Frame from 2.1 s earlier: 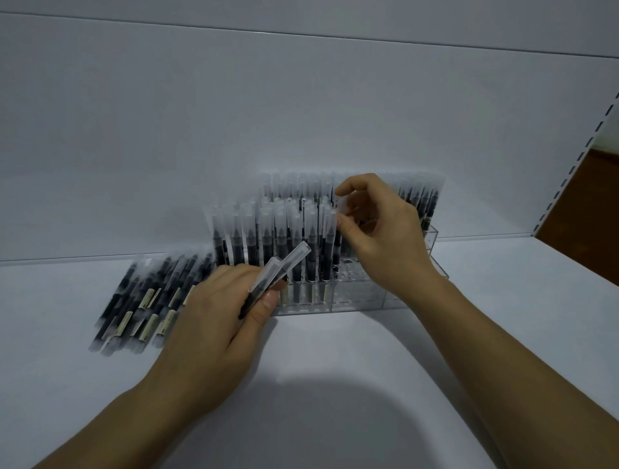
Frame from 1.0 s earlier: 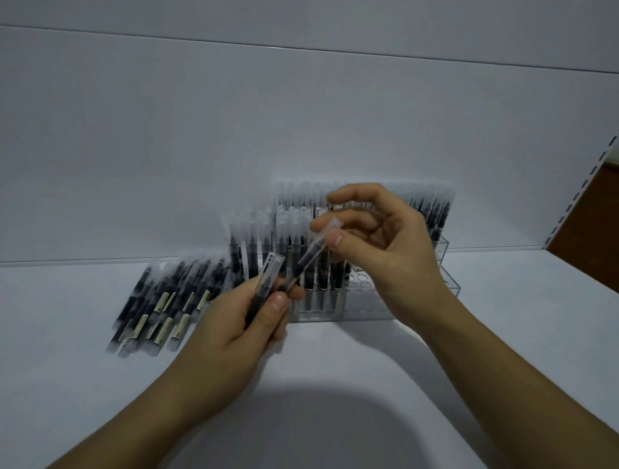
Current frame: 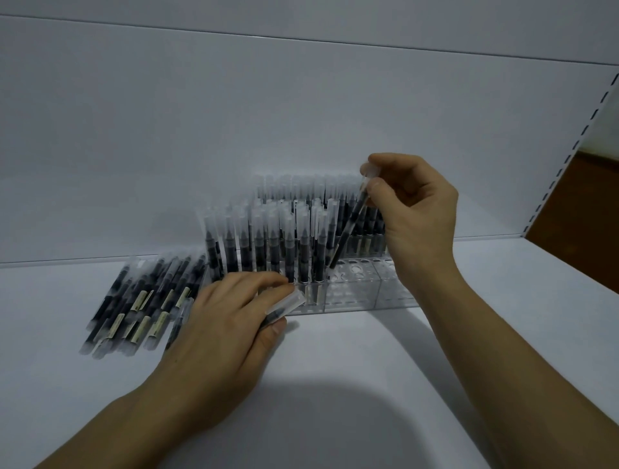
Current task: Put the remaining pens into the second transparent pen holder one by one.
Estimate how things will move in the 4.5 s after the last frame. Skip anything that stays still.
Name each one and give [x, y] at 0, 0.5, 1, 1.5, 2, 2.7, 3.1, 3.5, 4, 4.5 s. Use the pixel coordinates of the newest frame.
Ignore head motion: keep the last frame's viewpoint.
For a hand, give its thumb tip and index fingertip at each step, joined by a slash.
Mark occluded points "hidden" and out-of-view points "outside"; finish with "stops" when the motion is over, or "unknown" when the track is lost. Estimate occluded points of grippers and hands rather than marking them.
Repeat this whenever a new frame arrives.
black pen with clear cap: [351, 224] [336, 238] [330, 254] hidden hidden hidden hidden hidden hidden hidden
black pen with clear cap: [261, 323] [261, 325] [260, 324] [236, 310] [282, 286] [351, 233] [351, 234] [336, 253] [333, 257] hidden
left hand: [280, 316]/[295, 293] [282, 316]/[293, 293] [283, 315]/[295, 295] [266, 305]/[283, 316] [260, 316]/[295, 294] [280, 334]/[293, 297] [281, 334]/[293, 297] [283, 336]/[292, 313] [281, 333]/[296, 316] [186, 352]/[190, 342]
right hand: [372, 183]/[372, 163] [344, 201]/[344, 189] [338, 222]/[333, 211] [285, 245]/[284, 227] [302, 224]/[297, 206] [374, 173]/[373, 167] [368, 175]/[371, 167] [338, 203]/[346, 201] [333, 209]/[343, 205] [264, 282]/[271, 284]

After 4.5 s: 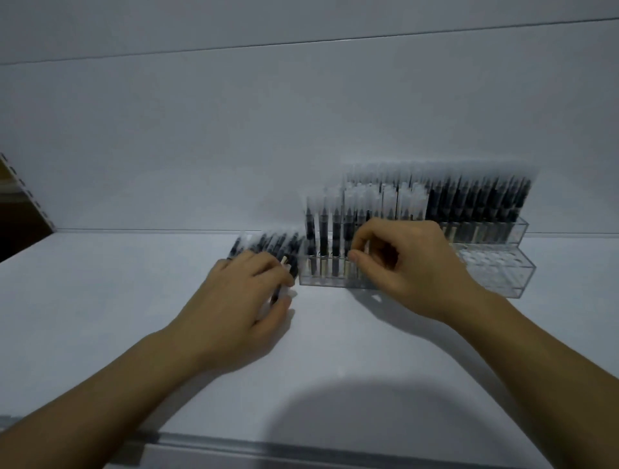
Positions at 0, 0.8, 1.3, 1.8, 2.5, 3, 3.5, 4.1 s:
transparent pen holder: [414, 269] [414, 269] [414, 269] [414, 269] [409, 266] [333, 268] [318, 258] [318, 258]
bunch of black pens: [266, 248] [266, 248] [273, 262] [266, 247] [233, 254] [155, 244] [272, 208] [271, 202]
left hand: [289, 300]/[290, 294] [279, 259]/[274, 262] [298, 288]/[270, 268] [274, 268]/[259, 247] [256, 278]/[241, 261] [256, 280]/[261, 265] [328, 259]/[321, 238] [321, 252]/[321, 231]
right hand: [351, 253]/[358, 255] [338, 282]/[343, 287] [339, 286]/[344, 290] [339, 288]/[342, 294] [406, 268]/[432, 248] [330, 281]/[341, 252] [354, 195]/[345, 192] [339, 219]/[347, 177]

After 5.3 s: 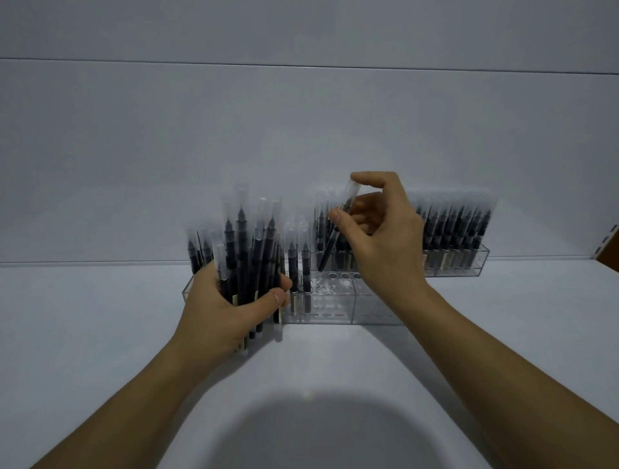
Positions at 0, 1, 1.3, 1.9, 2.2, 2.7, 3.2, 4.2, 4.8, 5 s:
bunch of black pens: [249, 273] [256, 278] [256, 278] [263, 285] [258, 284] [253, 278] [252, 279] [259, 284] [250, 282] [247, 278]
black pen with clear cap: [335, 234] [320, 257] [321, 259] hidden hidden hidden hidden hidden hidden hidden
black pen with clear cap: hidden hidden hidden [305, 284] [308, 286] [355, 237] [324, 258] hidden hidden hidden
black pen with clear cap: hidden hidden hidden hidden hidden hidden hidden [292, 303] [320, 277] [335, 260]
left hand: [276, 291]/[277, 278] [282, 298]/[284, 286] [284, 299]/[285, 285] [295, 305]/[288, 297] [289, 301]/[291, 288] [292, 293]/[280, 291] [279, 300]/[280, 289] [294, 304]/[289, 283] [283, 300]/[280, 289] [276, 296]/[276, 282]
right hand: [334, 209]/[354, 180] [315, 234]/[321, 206] [314, 242]/[319, 211] [319, 250]/[327, 221] [326, 245]/[331, 221] [379, 204]/[386, 183] [331, 230]/[329, 206] [300, 270]/[309, 241] [337, 239]/[341, 218] [355, 222]/[364, 204]

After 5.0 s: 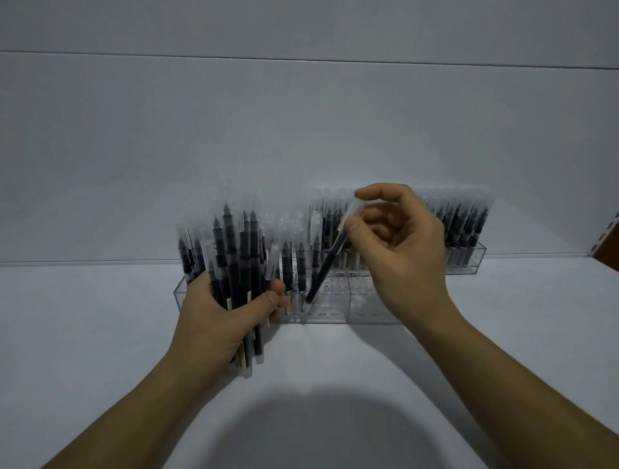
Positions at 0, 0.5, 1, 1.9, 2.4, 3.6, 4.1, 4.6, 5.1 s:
black pen with clear cap: [330, 259] [328, 252] [316, 269] hidden hidden hidden hidden hidden hidden
black pen with clear cap: hidden [267, 297] [271, 301] [281, 304] [340, 270] [331, 256] [329, 258] hidden hidden
black pen with clear cap: hidden hidden hidden hidden hidden hidden hidden [278, 298] [301, 285]
left hand: [269, 296]/[270, 281] [277, 297]/[268, 292] [272, 295]/[270, 285] [272, 294]/[281, 287] [270, 295]/[277, 291] [272, 296]/[284, 290] [272, 293]/[276, 297] [284, 297]/[282, 283] [286, 301]/[284, 279]
right hand: [350, 220]/[359, 202] [337, 221]/[345, 196] [316, 241]/[316, 223] [301, 274]/[303, 243] [366, 217]/[376, 197] [333, 224]/[335, 208] [340, 229]/[342, 210] [298, 267]/[308, 240] [314, 248]/[325, 219]

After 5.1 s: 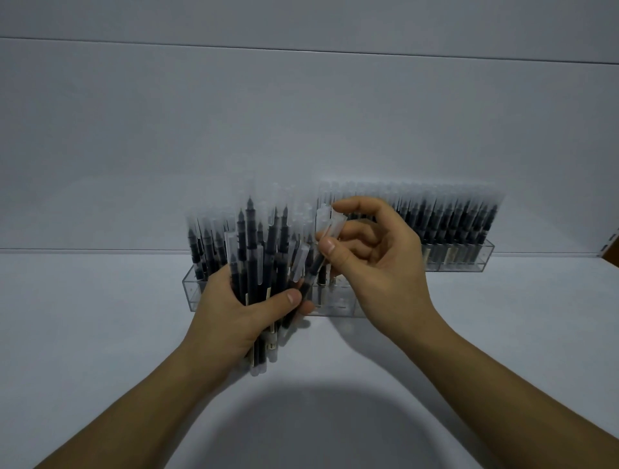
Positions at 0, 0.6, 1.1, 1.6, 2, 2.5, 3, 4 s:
black pen with clear cap: [309, 276] [371, 229] [345, 246] [337, 260] [336, 261] hidden hidden hidden
black pen with clear cap: hidden [280, 295] [290, 293] [291, 293] [292, 292] [294, 294] [326, 264] [341, 253]
left hand: [294, 292]/[292, 270] [288, 288]/[283, 284] [290, 291]/[290, 279] [293, 292]/[291, 276] [292, 292]/[292, 274] [292, 291]/[293, 265] [282, 290]/[290, 285] [283, 285]/[286, 280]
right hand: [323, 240]/[335, 211] [393, 194]/[414, 178] [349, 220]/[357, 192] [332, 236]/[337, 207] [345, 227]/[349, 204] [311, 261]/[318, 230] [356, 216]/[369, 194] [346, 221]/[353, 204]

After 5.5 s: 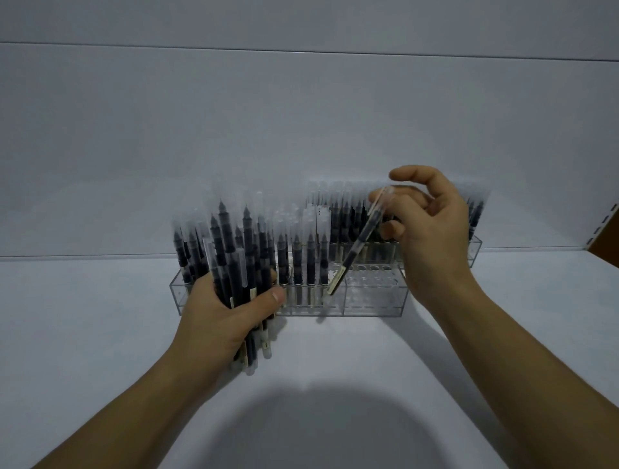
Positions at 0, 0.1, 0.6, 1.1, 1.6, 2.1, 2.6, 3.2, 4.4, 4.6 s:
bunch of black pens: [241, 276] [243, 275] [247, 276] [245, 277] [244, 276] [257, 279] [251, 279] [248, 276] stops
black pen with clear cap: [356, 250] [364, 238] [351, 235] [338, 250] [337, 251] hidden hidden hidden hidden hidden
black pen with clear cap: hidden hidden [284, 265] [287, 266] [291, 264] [304, 271] [361, 232] [343, 246] hidden hidden
black pen with clear cap: hidden hidden hidden hidden hidden hidden hidden [279, 295] [315, 264] [345, 242]
left hand: [287, 288]/[274, 292] [284, 289]/[275, 287] [278, 291]/[283, 279] [277, 290]/[281, 276] [279, 289]/[282, 278] [291, 302]/[292, 291] [285, 295]/[284, 293] [284, 294]/[281, 284] [284, 290]/[280, 290] [283, 290]/[284, 290]
right hand: [379, 197]/[391, 182] [391, 190]/[406, 177] [368, 198]/[370, 185] [341, 220]/[339, 208] [346, 215]/[349, 202] [315, 236]/[333, 209] [380, 192]/[391, 176] [347, 222]/[350, 200] [343, 219]/[350, 201] [372, 197]/[379, 181]

